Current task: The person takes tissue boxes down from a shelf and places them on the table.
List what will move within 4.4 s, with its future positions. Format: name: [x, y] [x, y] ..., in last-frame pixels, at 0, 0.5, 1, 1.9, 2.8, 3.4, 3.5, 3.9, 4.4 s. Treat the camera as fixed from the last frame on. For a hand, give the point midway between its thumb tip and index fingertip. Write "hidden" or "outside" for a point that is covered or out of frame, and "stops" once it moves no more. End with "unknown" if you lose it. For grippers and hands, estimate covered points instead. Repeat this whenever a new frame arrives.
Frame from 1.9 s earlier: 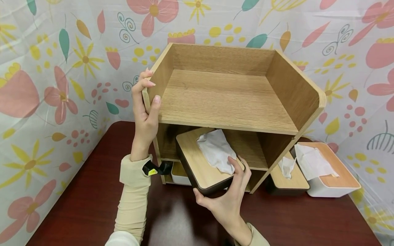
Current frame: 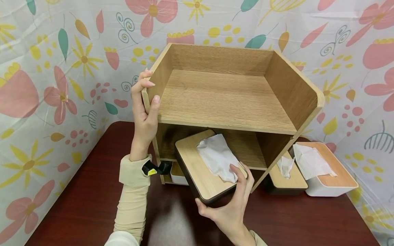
large dark tissue box with wooden lid: [209, 167] [210, 169] [211, 172] [212, 175] [212, 179] [213, 181] [213, 181] [214, 182] [215, 184]
right hand: [221, 181] [222, 184] [224, 187] [225, 191] [226, 196] [227, 199] [228, 199] stops

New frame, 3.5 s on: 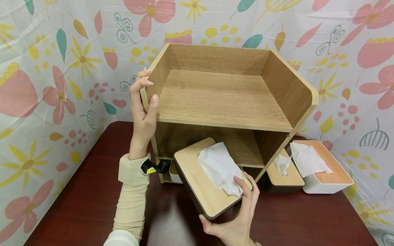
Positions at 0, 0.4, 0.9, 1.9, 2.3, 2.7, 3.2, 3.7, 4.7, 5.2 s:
large dark tissue box with wooden lid: [211, 178] [212, 179] [213, 181] [213, 185] [214, 187] [214, 189] [214, 192] [214, 194] [212, 199] [213, 202]
right hand: [225, 195] [227, 198] [227, 198] [225, 203] [225, 205] [226, 207] [227, 211] [227, 213] [225, 217] [230, 216]

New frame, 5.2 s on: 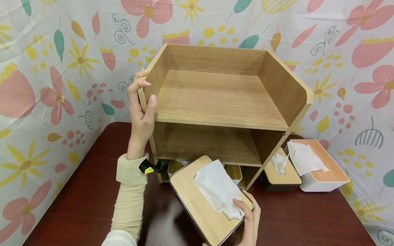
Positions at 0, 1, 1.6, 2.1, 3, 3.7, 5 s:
large dark tissue box with wooden lid: [211, 200] [212, 205] [214, 209] [215, 211] [220, 213] [223, 214] [236, 219]
right hand: [228, 215] [236, 219] [238, 221] [238, 223] [240, 225] [244, 226] [255, 230]

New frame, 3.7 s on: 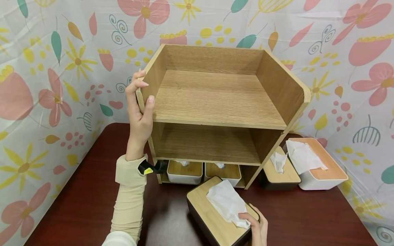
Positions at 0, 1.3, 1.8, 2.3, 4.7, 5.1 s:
large dark tissue box with wooden lid: [222, 214] [235, 218] [243, 219] [252, 221] [272, 218] [275, 218]
right hand: [243, 225] [254, 229] unknown

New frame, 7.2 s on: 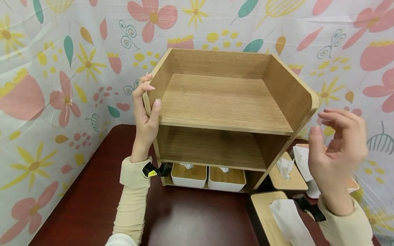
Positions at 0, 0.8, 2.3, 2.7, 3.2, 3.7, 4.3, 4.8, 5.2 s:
left hand: [163, 95] [163, 94] [200, 187] [203, 175] [202, 169] [207, 168] stops
right hand: [324, 121] [310, 95] stops

